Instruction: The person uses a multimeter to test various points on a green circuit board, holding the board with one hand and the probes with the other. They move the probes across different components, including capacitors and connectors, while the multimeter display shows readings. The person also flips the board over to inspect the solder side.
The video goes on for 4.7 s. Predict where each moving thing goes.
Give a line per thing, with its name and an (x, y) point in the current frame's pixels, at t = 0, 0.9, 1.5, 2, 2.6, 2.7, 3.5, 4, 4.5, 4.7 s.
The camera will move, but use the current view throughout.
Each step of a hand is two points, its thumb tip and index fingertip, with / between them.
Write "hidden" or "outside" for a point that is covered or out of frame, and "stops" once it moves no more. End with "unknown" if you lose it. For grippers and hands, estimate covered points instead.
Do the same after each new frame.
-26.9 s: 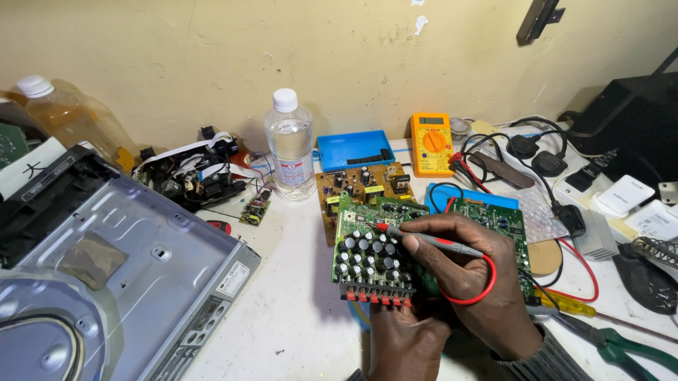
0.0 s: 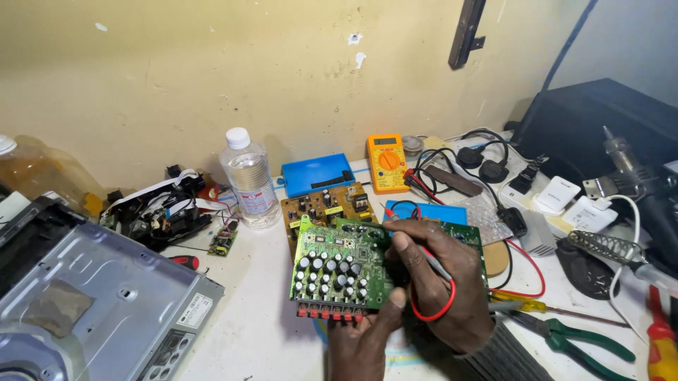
green circuit board with capacitors and red terminals: (381, 267) (331, 282) (311, 291) (305, 288) (307, 302) (322, 312) (302, 302) (274, 353) (382, 375) (379, 374)
gray multimeter probe with red lead: (426, 255) (474, 226) (431, 277) (393, 297) (403, 312) (429, 280) (493, 255) stops
gray multimeter probe with black lead: hidden (426, 345) (394, 329) (384, 328) (444, 280) (453, 273) (511, 226) stops
left hand: (394, 288)/(351, 268) (323, 296)/(301, 330) (329, 321)/(270, 319) (312, 315)/(255, 311) (307, 313)/(296, 347) (308, 312)/(290, 359) (291, 319)/(218, 268) (229, 317)/outside (356, 360)/(352, 310) (363, 363)/(359, 321)
right hand: (401, 240)/(388, 226) (459, 224)/(448, 215) (383, 304)/(387, 296) (390, 330)/(376, 307) (388, 317)/(383, 308) (403, 292)/(397, 279) (420, 262)/(403, 257) (397, 281)/(412, 309) (424, 296)/(415, 296) (400, 302)/(433, 314)

